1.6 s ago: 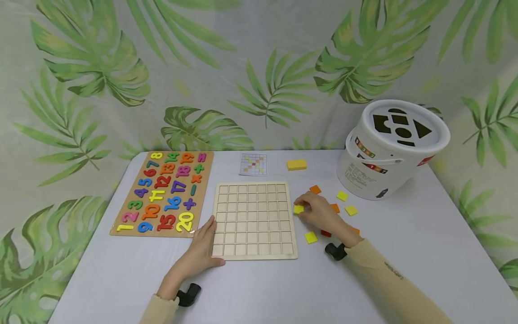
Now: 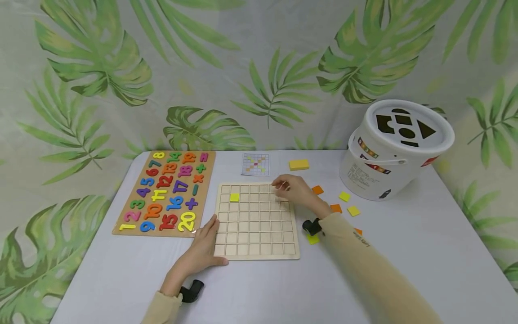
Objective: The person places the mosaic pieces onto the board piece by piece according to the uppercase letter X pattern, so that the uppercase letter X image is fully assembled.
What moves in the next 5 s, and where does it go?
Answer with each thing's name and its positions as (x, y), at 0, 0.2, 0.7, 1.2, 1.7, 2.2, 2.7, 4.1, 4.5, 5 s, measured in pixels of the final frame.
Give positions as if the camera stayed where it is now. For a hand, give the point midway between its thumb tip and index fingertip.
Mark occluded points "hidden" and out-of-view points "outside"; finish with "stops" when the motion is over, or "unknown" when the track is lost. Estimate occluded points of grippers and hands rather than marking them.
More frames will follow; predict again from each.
orange square mosaic tile: hidden hidden (313, 201) (302, 197) (276, 195) stops
yellow square mosaic tile: (354, 211) (354, 211) (354, 211) (354, 211) (354, 211) (354, 211) hidden (272, 206) (245, 206) (244, 206)
right hand: (277, 189) (303, 194) (313, 202) (304, 198) (278, 195) (281, 193) (337, 201) (275, 206) (248, 206) (259, 202)

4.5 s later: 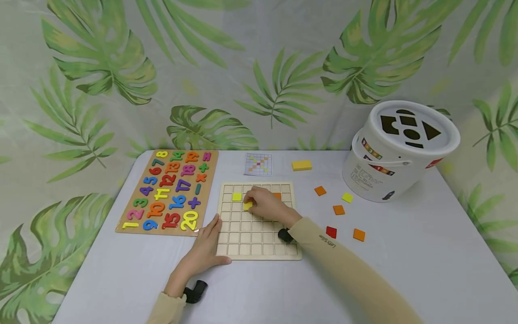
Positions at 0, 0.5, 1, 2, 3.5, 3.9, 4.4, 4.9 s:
orange square mosaic tile: (320, 191) (320, 191) (320, 191) (285, 198) (267, 206) stops
red square mosaic tile: (331, 232) (331, 232) (331, 232) (331, 232) (331, 232) (331, 232) (320, 223) (279, 217)
right hand: (251, 206) (261, 201) (319, 193) (287, 199) (331, 218) (332, 233) (320, 224) (281, 218)

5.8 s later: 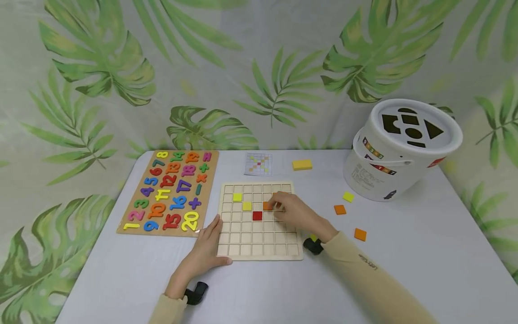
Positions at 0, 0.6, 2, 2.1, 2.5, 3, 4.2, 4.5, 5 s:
orange square mosaic tile: (340, 210) (340, 210) (247, 227) stops
yellow square mosaic tile: (314, 238) (314, 238) (314, 238) (314, 238) (314, 238) (314, 238) (277, 228) (269, 227) (269, 226)
right hand: (276, 210) (340, 211) (250, 226) (249, 227) (258, 221) (307, 219) (281, 227) (273, 226) (284, 222)

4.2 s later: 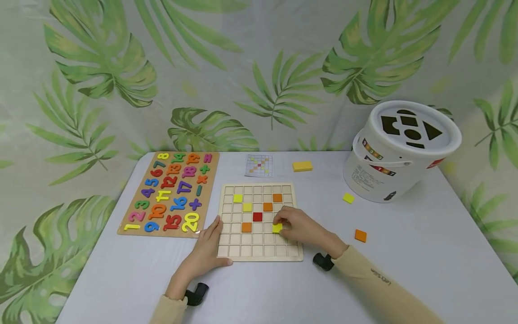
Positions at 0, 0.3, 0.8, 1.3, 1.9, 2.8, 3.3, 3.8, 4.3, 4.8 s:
orange square mosaic tile: (360, 236) (360, 236) (360, 236) (351, 233) (342, 229) (236, 239) stops
yellow square mosaic tile: (349, 198) (349, 198) (349, 198) (349, 198) (349, 198) (349, 198) (349, 198) (349, 198) (348, 201) (342, 207)
right hand: (281, 228) (273, 227) (284, 223) (346, 227) (339, 230) (237, 240) (238, 235) (320, 206) (345, 203) (344, 208)

